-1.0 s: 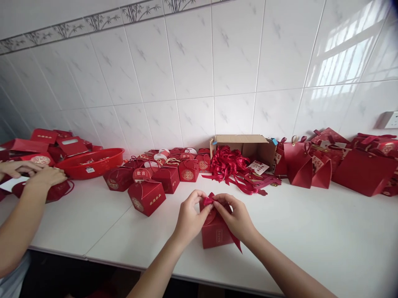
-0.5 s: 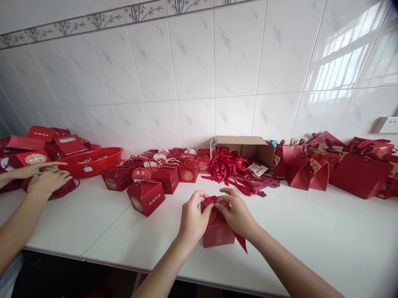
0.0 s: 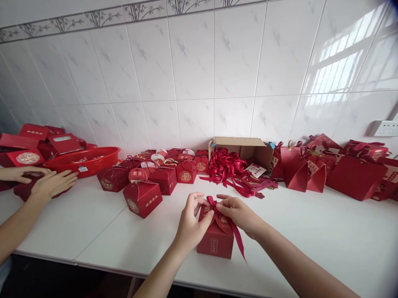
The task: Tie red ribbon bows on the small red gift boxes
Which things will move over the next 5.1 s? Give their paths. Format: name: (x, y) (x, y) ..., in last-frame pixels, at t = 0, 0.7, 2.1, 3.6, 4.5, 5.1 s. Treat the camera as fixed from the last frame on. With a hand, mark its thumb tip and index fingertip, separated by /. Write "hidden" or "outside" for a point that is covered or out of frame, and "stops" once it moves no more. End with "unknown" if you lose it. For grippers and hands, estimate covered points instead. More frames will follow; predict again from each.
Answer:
red satin ribbon: (213, 205) (220, 207) (211, 222) (216, 222) (217, 220) (221, 218)
left hand: (210, 209)/(205, 198) (216, 214)/(216, 217) (211, 214)/(217, 218) (217, 225)/(211, 224) (222, 213)/(218, 214) (225, 213)/(214, 215)
right hand: (213, 203)/(219, 216) (220, 209)/(221, 222) (227, 223)/(208, 223) (228, 222)/(214, 232) (228, 221)/(216, 230) (231, 210)/(233, 210)

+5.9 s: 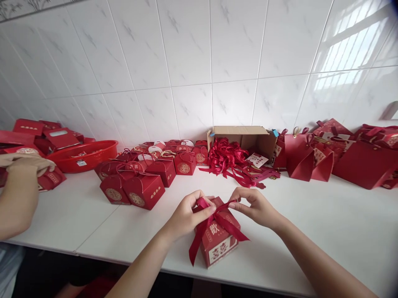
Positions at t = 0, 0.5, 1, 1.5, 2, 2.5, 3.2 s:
red satin ribbon: (215, 214) (216, 213) (215, 214) (217, 215) (217, 216) (212, 221) hidden
left hand: (218, 208)/(211, 209) (218, 212)/(210, 209) (218, 211)/(210, 211) (218, 214)/(211, 212) (218, 214)/(208, 213) (179, 193)/(190, 191) (189, 209)/(187, 207)
right hand: (229, 205)/(231, 207) (228, 208)/(232, 211) (230, 209)/(233, 212) (232, 207)/(238, 211) (232, 208)/(239, 212) (248, 268)/(220, 189) (314, 197)/(339, 172)

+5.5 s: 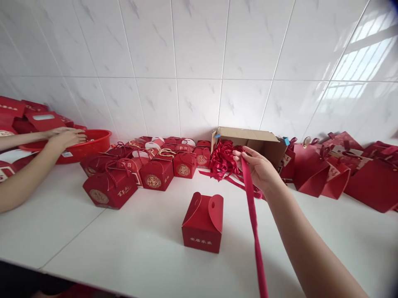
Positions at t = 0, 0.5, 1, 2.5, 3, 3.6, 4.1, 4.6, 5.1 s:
small red gift box with gold lettering: (203, 226) (203, 226) (210, 230) (201, 230) (211, 229) (212, 229) (213, 229) (213, 229) (209, 228)
red satin ribbon: (252, 211) (254, 212) (252, 221) (251, 193) (223, 220) (221, 221) (202, 206) (232, 213) (228, 209)
right hand: (243, 156)/(244, 146) (258, 153)/(259, 147) (228, 198)/(240, 209) (234, 177)/(231, 181) (203, 200)/(205, 209) (201, 202)/(201, 210) (207, 190)/(207, 197) (236, 222)/(234, 209) (238, 205)/(235, 208)

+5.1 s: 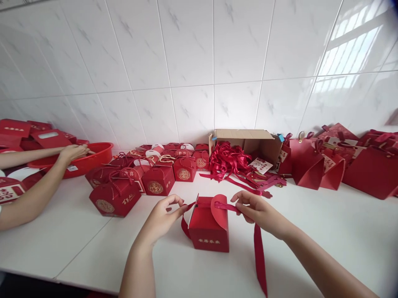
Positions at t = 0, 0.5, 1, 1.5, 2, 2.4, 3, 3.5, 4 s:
small red gift box with gold lettering: (210, 226) (212, 227) (212, 225) (212, 225) (215, 227) (217, 238) stops
red satin ribbon: (227, 207) (222, 210) (227, 202) (226, 203) (223, 205) (224, 214) (227, 216) (227, 222) (227, 218)
left hand: (189, 202)/(183, 209) (192, 209)/(185, 214) (177, 206)/(175, 208) (172, 200)/(177, 203) (173, 194)/(179, 182) (166, 204)/(174, 184) (183, 228)/(187, 208) (189, 217)/(192, 212) (186, 241)/(183, 235)
right hand: (235, 202)/(234, 205) (229, 205)/(237, 217) (241, 193)/(249, 206) (241, 198)/(247, 209) (242, 200)/(248, 211) (239, 211)/(247, 219) (236, 209)/(240, 223) (231, 220)/(239, 221) (243, 205)/(245, 215)

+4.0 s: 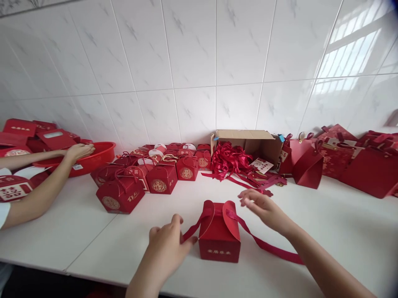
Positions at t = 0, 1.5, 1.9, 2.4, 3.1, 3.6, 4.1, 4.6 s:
red satin ribbon: (229, 214) (220, 210) (220, 211) (224, 218) (243, 194) (233, 164) (234, 167) (225, 178)
left hand: (190, 235)/(187, 231) (169, 210)/(175, 200) (162, 209)/(165, 203) (163, 188)/(168, 183) (208, 147)/(213, 141) (232, 157)/(219, 148) (240, 168)/(227, 148) (221, 156)/(217, 160)
right hand: (245, 201)/(246, 211) (261, 206)/(265, 208) (262, 206)/(268, 209) (280, 189)/(279, 192) (248, 156)/(239, 156) (243, 158)/(236, 155) (243, 163)/(230, 176) (241, 182)/(219, 175)

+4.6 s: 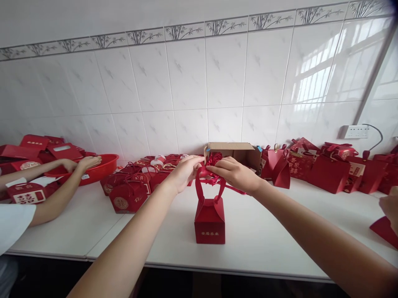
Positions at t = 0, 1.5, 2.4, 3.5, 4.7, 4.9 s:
red satin ribbon: (209, 171) (213, 206) (214, 210) (224, 200) (210, 203) (214, 200)
left hand: (207, 158)/(205, 161) (192, 205)/(195, 199) (205, 204)/(198, 217) (219, 202)/(220, 204) (205, 196)/(206, 201) (215, 187)/(219, 191)
right hand: (217, 172)/(206, 170) (244, 200)/(239, 195) (225, 207)/(236, 216) (235, 195)/(232, 194) (213, 206)/(212, 209) (212, 205)/(212, 214)

